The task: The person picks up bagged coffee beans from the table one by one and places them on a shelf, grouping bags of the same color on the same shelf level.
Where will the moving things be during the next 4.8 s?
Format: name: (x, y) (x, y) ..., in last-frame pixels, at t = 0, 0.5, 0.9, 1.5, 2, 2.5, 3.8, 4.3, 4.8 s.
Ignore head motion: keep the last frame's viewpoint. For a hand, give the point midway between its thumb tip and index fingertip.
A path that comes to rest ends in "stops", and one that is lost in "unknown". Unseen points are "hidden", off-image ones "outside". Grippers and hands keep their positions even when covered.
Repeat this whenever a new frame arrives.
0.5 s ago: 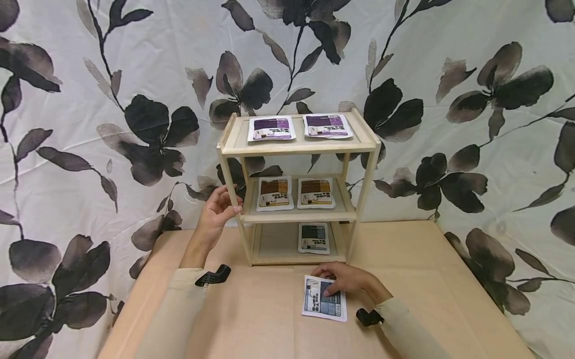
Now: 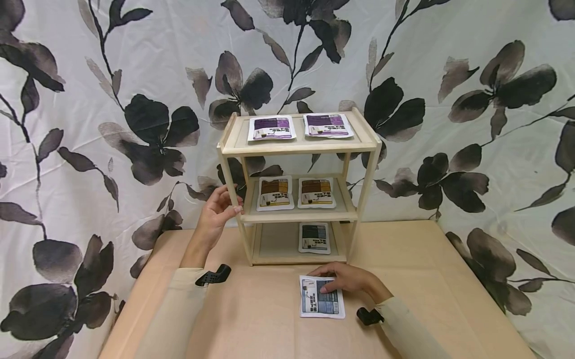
blue-gray and white coffee bag: (322, 297) (322, 299) (321, 304) (321, 309) (320, 306) (321, 306) (311, 302) (311, 303) (316, 304)
right hand: (321, 285) (320, 284) (320, 290) (327, 293) (321, 288) (326, 294) (332, 295) (316, 290) (325, 296)

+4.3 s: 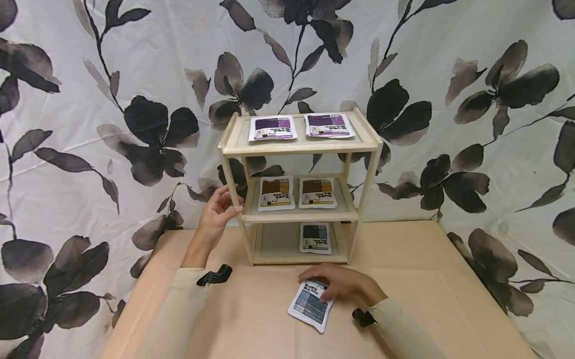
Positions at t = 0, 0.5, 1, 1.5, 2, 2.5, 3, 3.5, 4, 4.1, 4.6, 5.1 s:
blue-gray and white coffee bag: (312, 304) (317, 304) (314, 298) (314, 301) (308, 291) (304, 286) (305, 277) (304, 275) (303, 273) (303, 272) stops
right hand: (317, 291) (326, 297) (318, 288) (318, 293) (315, 281) (315, 277) (313, 276) (314, 272) (315, 273) (315, 273) (315, 268) (317, 266)

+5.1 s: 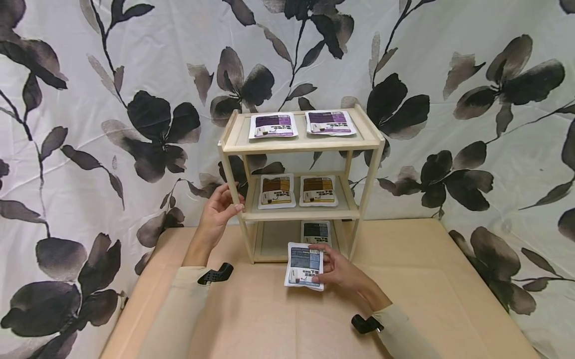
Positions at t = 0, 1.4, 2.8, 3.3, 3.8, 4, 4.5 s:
blue-gray and white coffee bag: (305, 266) (297, 251) (281, 239) (278, 237) stops
right hand: (318, 264) (312, 249) (293, 235) stops

